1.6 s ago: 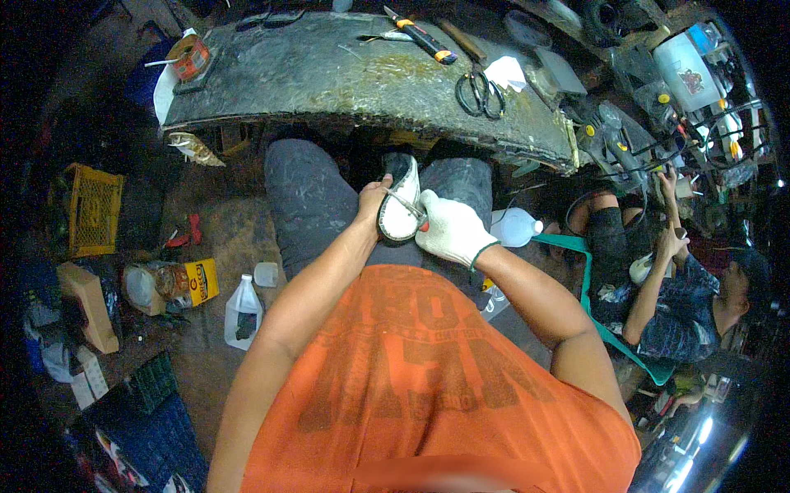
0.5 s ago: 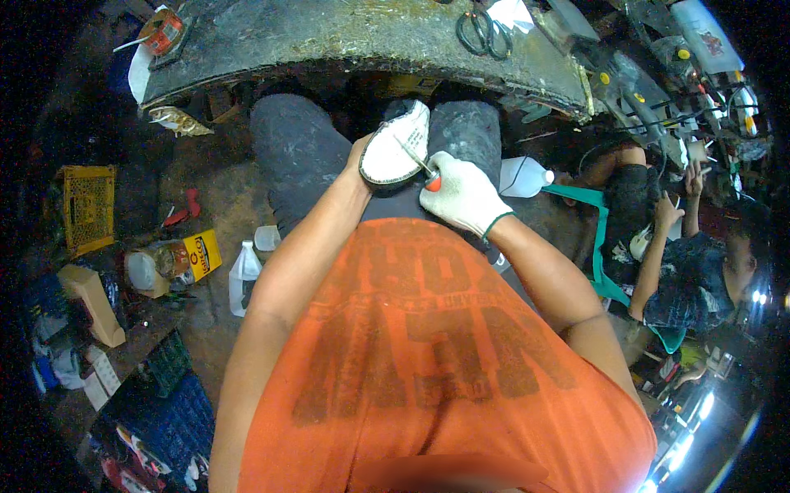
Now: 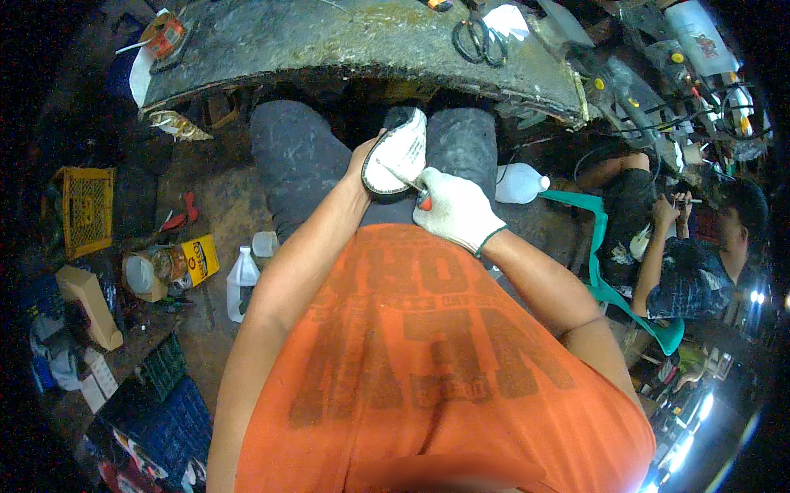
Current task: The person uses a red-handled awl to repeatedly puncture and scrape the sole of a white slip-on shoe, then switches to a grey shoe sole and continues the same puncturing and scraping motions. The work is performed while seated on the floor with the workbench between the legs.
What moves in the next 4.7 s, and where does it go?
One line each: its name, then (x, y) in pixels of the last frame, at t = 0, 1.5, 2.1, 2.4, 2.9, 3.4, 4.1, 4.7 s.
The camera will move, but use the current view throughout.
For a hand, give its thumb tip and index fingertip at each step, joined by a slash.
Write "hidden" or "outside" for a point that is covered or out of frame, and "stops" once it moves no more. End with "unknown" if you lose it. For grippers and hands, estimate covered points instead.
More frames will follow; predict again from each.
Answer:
dark shoe with white sole: (395, 155) (397, 160) (397, 159) (398, 158) (396, 158) (393, 152) (395, 157) (336, 172)
red-handled awl: (422, 198) (426, 171) (427, 173) (426, 176) (425, 185) (444, 168) (435, 196) (486, 187)
left hand: (392, 130)/(412, 125) (392, 132)/(404, 137) (393, 133)/(405, 137) (394, 132)/(405, 137) (393, 134)/(407, 136) (403, 125)/(424, 113) (396, 136)/(413, 130) (309, 186)/(326, 159)
right hand: (421, 206)/(425, 187) (425, 174)/(431, 160) (425, 178)/(429, 159) (424, 179)/(429, 162) (424, 188)/(428, 171) (441, 182)/(450, 168) (436, 206)/(431, 185) (493, 146)/(491, 148)

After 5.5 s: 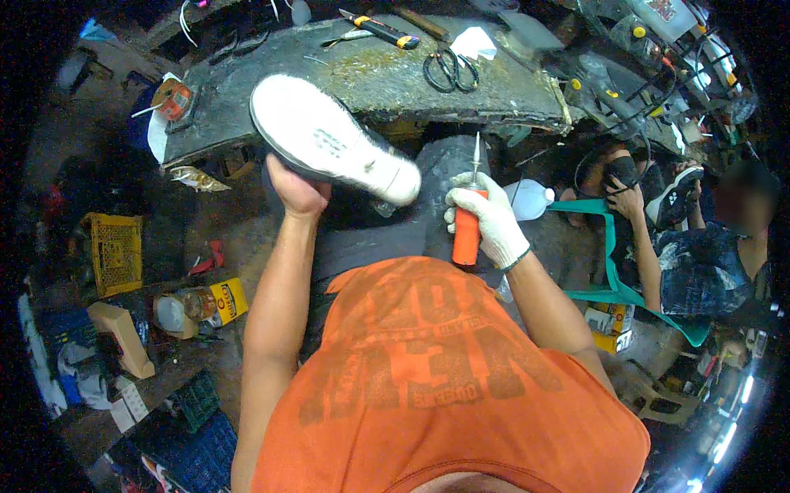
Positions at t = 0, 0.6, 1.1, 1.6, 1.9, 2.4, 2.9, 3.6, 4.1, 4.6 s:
dark shoe with white sole: (331, 139) (394, 219) (396, 223) (388, 221) (390, 220) (393, 224) (394, 224) (392, 216) stops
red-handled awl: (468, 222) (477, 206) (451, 212) (436, 218) (450, 204) (434, 202) (435, 207) (443, 198) (431, 215) (434, 211)
left hand: (275, 145)/(298, 117) (422, 174)/(433, 176) (421, 178)/(431, 181) (404, 154)/(416, 177) (411, 159)/(423, 171) (417, 172)/(428, 173) (417, 167)/(425, 174) (411, 166)/(422, 175) (409, 163)/(423, 172) (401, 159)/(420, 168)
right hand: (454, 194)/(456, 184) (451, 212)/(465, 201) (447, 217)/(455, 204) (430, 228)/(436, 215) (444, 216)/(449, 204) (430, 208)/(436, 192) (430, 214)/(437, 198) (434, 211)/(440, 197) (432, 222)/(433, 205) (432, 220)/(435, 202)

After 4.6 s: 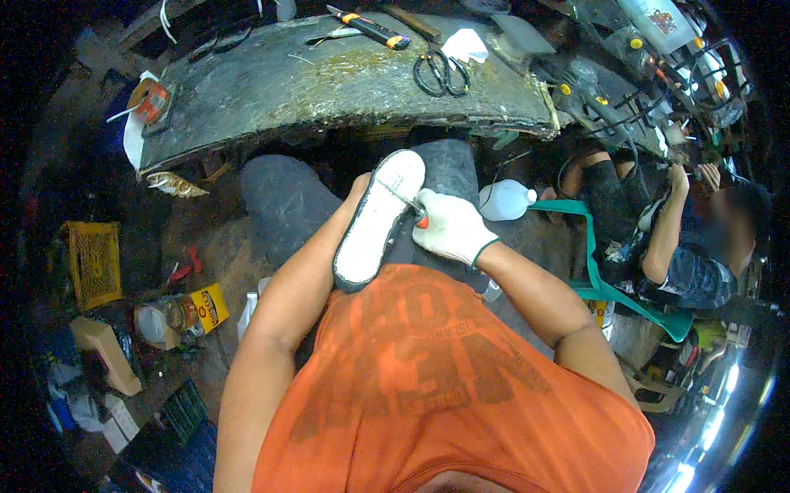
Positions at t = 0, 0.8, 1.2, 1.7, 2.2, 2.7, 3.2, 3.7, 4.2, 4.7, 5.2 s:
dark shoe with white sole: (378, 221) (371, 221) (366, 217) (365, 217) (359, 226) (364, 211) (370, 207) (378, 208) stops
red-handled awl: (421, 217) (403, 227) (404, 230) (402, 244) (485, 227) (473, 230) (433, 216) (419, 222) (415, 233) (413, 236) (410, 244)
left hand: (386, 163)/(404, 171) (375, 164)/(398, 174) (373, 163)/(397, 174) (371, 162)/(399, 176) (344, 172)/(375, 192) (335, 170)/(383, 179) (362, 162)/(382, 179) (374, 167)/(385, 177) (376, 168)/(385, 178) stops
right hand: (419, 226)/(422, 207) (405, 237)/(404, 219) (407, 239)/(407, 223) (408, 253)/(403, 236) (473, 200)/(479, 191) (459, 214)/(461, 213) (419, 238)/(428, 218) (411, 241)/(425, 221) (412, 249)/(421, 223) (413, 246)/(421, 228) (411, 256)/(417, 236)

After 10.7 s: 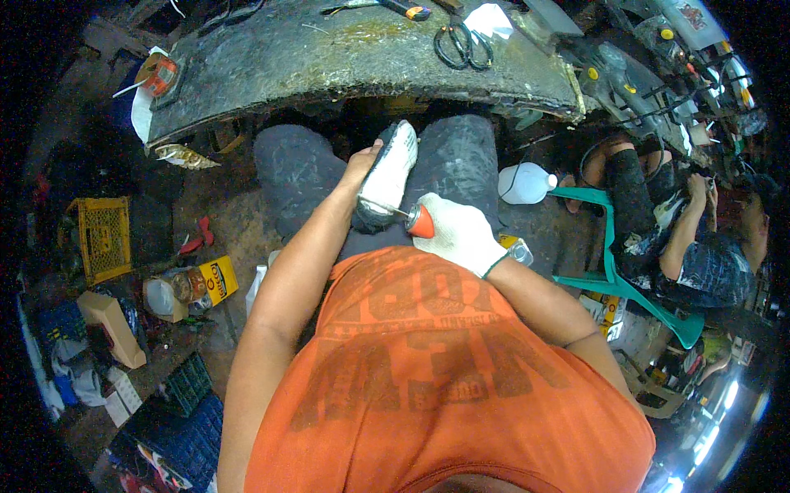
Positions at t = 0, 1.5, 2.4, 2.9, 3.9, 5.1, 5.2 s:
red-handled awl: (417, 221) (431, 191) (423, 204) (432, 205) (424, 209) stops
left hand: (384, 139)/(397, 148) (382, 206)/(378, 173) (383, 204)/(374, 175) (384, 198)/(373, 183) stops
right hand: (416, 234)/(423, 212) (424, 212)/(437, 193) (419, 219)/(431, 200) (422, 223)/(440, 202) (421, 223)/(434, 206) stops

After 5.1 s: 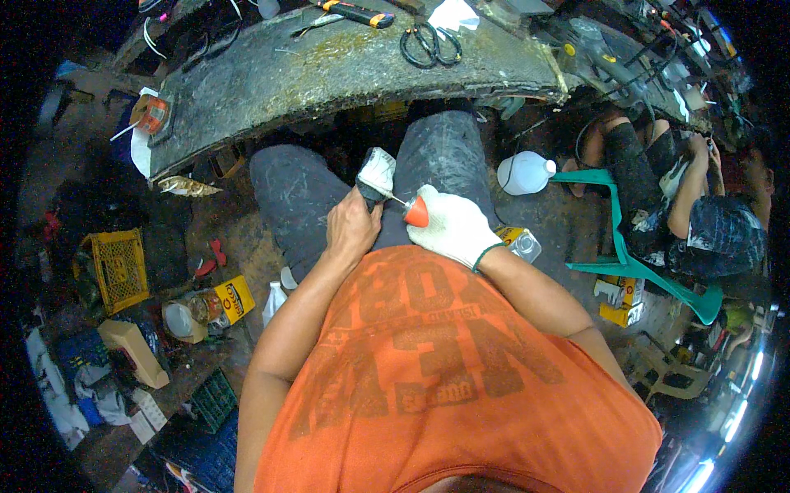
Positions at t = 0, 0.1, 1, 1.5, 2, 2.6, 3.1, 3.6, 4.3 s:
left hand: (378, 204)/(367, 191) (378, 203)/(367, 191) (371, 211)/(367, 198) (372, 214)/(366, 201) (372, 214)/(368, 204) (371, 210)/(363, 194) (371, 209)/(365, 193) (375, 220)/(377, 199) (374, 221)/(377, 195)

